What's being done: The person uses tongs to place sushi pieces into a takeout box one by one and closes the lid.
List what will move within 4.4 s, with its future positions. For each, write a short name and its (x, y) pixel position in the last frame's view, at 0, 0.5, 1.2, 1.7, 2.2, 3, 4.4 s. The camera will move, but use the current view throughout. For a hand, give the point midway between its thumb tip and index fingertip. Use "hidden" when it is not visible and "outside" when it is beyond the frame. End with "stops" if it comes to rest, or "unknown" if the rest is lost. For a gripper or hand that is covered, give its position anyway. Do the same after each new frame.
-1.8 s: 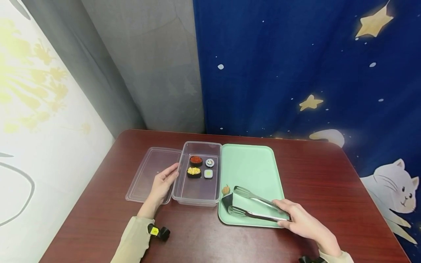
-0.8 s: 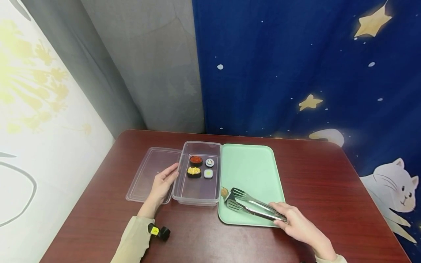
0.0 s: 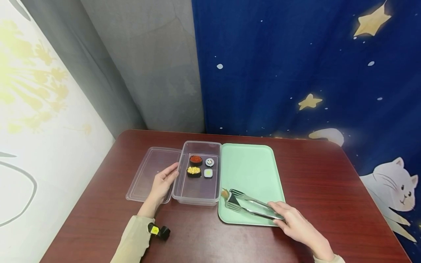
metal tongs: (255, 207) (262, 195) (237, 175) (221, 175) (218, 177) (216, 176) (253, 161)
cone-shaped sushi hand roll: (231, 199) (237, 185) (210, 170) (194, 175) (192, 181) (194, 187) (194, 189)
right hand: (267, 213) (274, 202) (248, 179) (230, 176) (224, 176) (221, 173) (263, 168)

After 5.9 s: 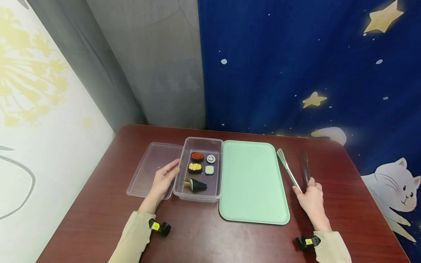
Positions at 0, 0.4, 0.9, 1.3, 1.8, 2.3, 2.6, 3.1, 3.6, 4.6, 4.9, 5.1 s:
clear plastic lid: (155, 169) (155, 169) (155, 169) (155, 169) (155, 169) (155, 169) (155, 169) (155, 169) (157, 171) (145, 175) (135, 176) (132, 172)
left hand: (175, 165) (175, 165) (174, 164) (163, 162) (146, 166) (129, 172) (126, 170) (129, 169) (132, 169) (118, 175) (111, 175) (107, 174)
right hand: (302, 184) (300, 186) (297, 183) (289, 174) (248, 161) (196, 162) (169, 169) (150, 177) (144, 182) (155, 179) (150, 176) (150, 171)

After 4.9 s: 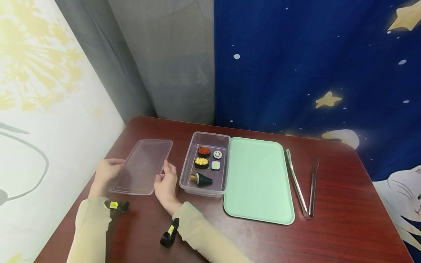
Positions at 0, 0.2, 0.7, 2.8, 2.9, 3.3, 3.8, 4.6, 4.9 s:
clear plastic lid: (143, 167) (140, 162) (136, 154) (143, 148) (148, 148) (168, 145) (189, 143) (207, 151) (207, 156)
left hand: (119, 165) (116, 163) (111, 154) (111, 150) unknown
right hand: (158, 167) (157, 163) (153, 156) (164, 146) (168, 146) (188, 145) (210, 144) (227, 154) (227, 158)

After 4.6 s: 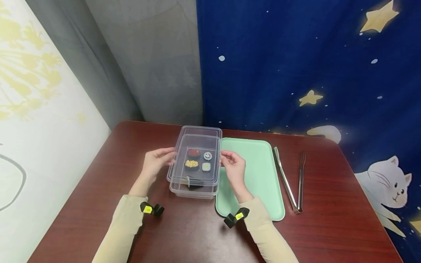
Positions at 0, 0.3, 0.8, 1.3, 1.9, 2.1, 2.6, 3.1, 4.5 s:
clear plastic lid: (197, 153) (197, 159) (196, 161) stops
left hand: (170, 152) (172, 155) (173, 158) (173, 161) (173, 164) (172, 159) (178, 138) (180, 137) (169, 189)
right hand: (217, 155) (217, 159) (218, 162) (216, 163) (216, 164) (217, 160) (218, 139) (215, 139) (212, 194)

